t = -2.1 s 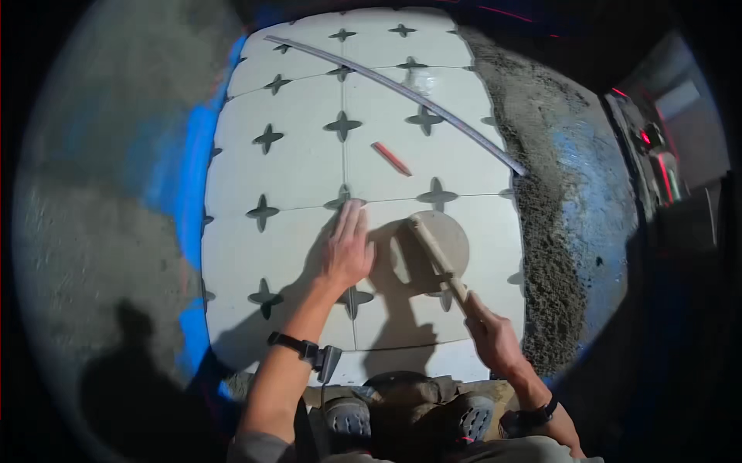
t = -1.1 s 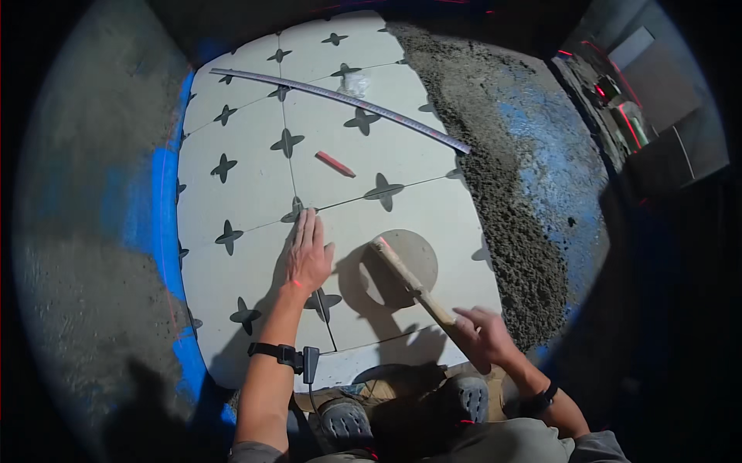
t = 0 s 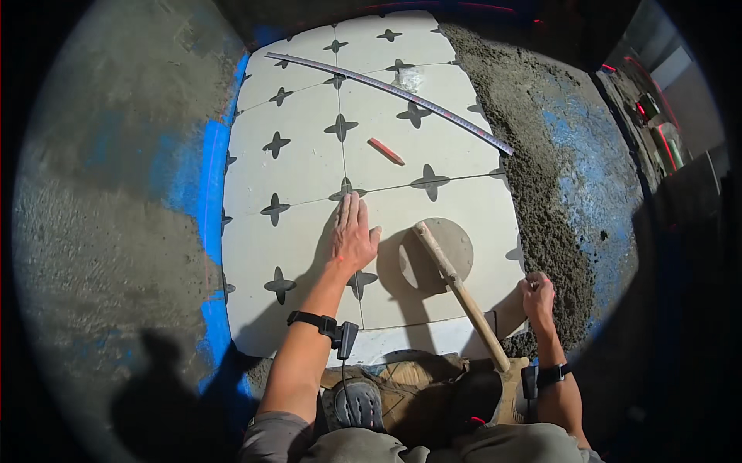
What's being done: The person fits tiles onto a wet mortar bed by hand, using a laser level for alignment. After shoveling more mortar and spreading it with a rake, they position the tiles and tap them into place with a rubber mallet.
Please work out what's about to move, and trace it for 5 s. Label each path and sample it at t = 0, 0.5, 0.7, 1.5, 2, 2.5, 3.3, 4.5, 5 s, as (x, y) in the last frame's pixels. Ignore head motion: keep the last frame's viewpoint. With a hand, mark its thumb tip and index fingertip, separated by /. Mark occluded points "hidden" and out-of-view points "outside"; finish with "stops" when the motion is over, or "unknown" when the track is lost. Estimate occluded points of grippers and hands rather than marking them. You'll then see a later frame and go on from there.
wooden-handled mallet with round flat head: (445, 269) (445, 269) (447, 268) (454, 275) (436, 254) (415, 239) (425, 251) (439, 266) (442, 268)
left hand: (378, 229)/(362, 200) (381, 268)/(373, 243) (389, 289)/(386, 263) (398, 310)/(385, 262) (379, 290)/(363, 243) (370, 295)/(351, 259) (379, 327)/(371, 278) (392, 320)/(383, 262) (412, 321)/(401, 268)
right hand: (525, 282)/(529, 278) (522, 295)/(524, 294) (487, 319)/(487, 316) (486, 337)/(494, 303) (463, 320)/(469, 286) (444, 312)/(447, 278) (449, 313)/(451, 283) (484, 333)/(486, 301) (482, 333)/(487, 300)

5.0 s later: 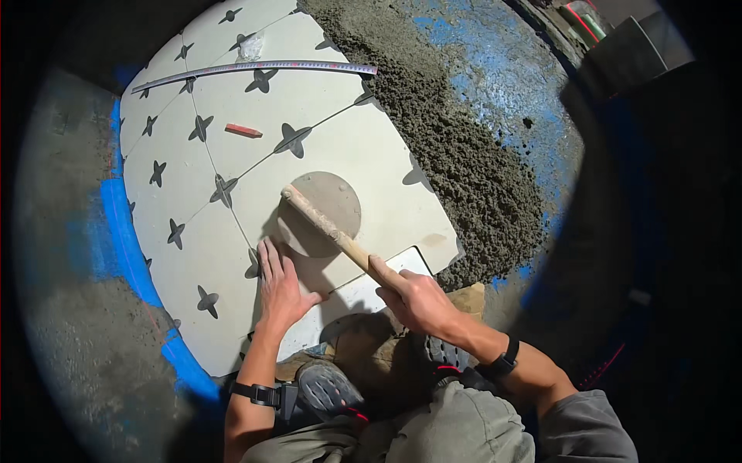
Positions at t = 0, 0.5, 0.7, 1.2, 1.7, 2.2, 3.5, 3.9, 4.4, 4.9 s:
wooden-handled mallet with round flat head: (332, 229) (333, 219) (341, 214) (335, 223) (358, 225) (395, 219) (370, 233) (374, 233) (369, 234) (359, 232)
left hand: (317, 298)/(280, 249) (322, 287)/(283, 242) (326, 287)/(287, 237) (320, 293)/(288, 248) (318, 295)/(283, 246) (370, 316)/(357, 287) (355, 324)/(349, 306) (334, 353)/(308, 321) unknown
right hand: (387, 294)/(375, 255) (389, 282)/(378, 244) (391, 279)/(382, 240) (394, 291)/(385, 251) (404, 293)/(397, 256) (439, 298)/(435, 261) (408, 308)/(402, 272) (413, 309)/(409, 272) (407, 311)/(405, 274) (399, 307)/(395, 270)

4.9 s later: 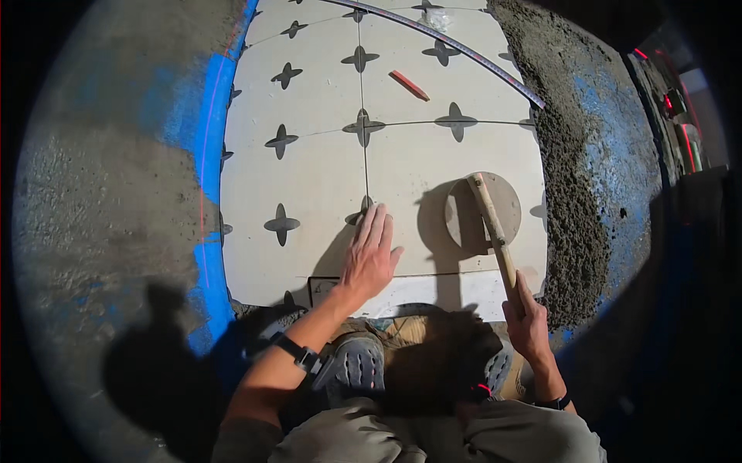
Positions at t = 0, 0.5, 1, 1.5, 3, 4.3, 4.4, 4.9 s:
left hand: (400, 250)/(387, 218) (404, 157)/(389, 121) (409, 159)/(396, 124) (423, 262)/(415, 224) (420, 261)/(417, 233) (407, 269)/(404, 245) (407, 269)/(402, 245) (384, 261)/(375, 239)
right hand: (509, 305)/(521, 272) (512, 297)/(526, 262) (555, 220)/(557, 219) (557, 209)/(557, 208) (552, 205)/(555, 208) (552, 220)/(553, 219) (550, 219)/(552, 218) (554, 219)/(558, 221)

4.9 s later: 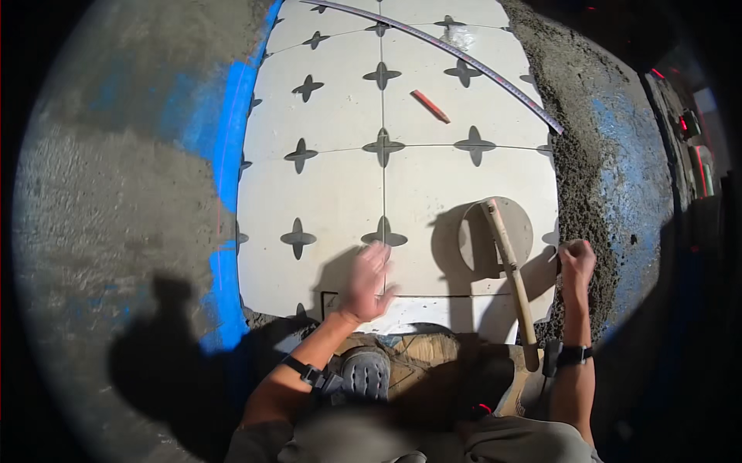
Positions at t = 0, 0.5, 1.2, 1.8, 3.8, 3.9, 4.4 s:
wooden-handled mallet with round flat head: (507, 252) (507, 252) (320, 264) (287, 254) (300, 241) (299, 240) (302, 247)
left hand: (398, 284)/(390, 263) (258, 302)/(247, 297) (284, 321)/(246, 292) (273, 304)/(239, 276) (288, 297)/(244, 261) (287, 298)/(244, 262) (286, 305)/(242, 269)
right hand: (564, 247)/(568, 249) (554, 309)/(550, 299) (341, 316)/(326, 281) (298, 298)/(276, 271) (313, 282)/(297, 252) (312, 283)/(295, 253) (319, 286)/(303, 261)

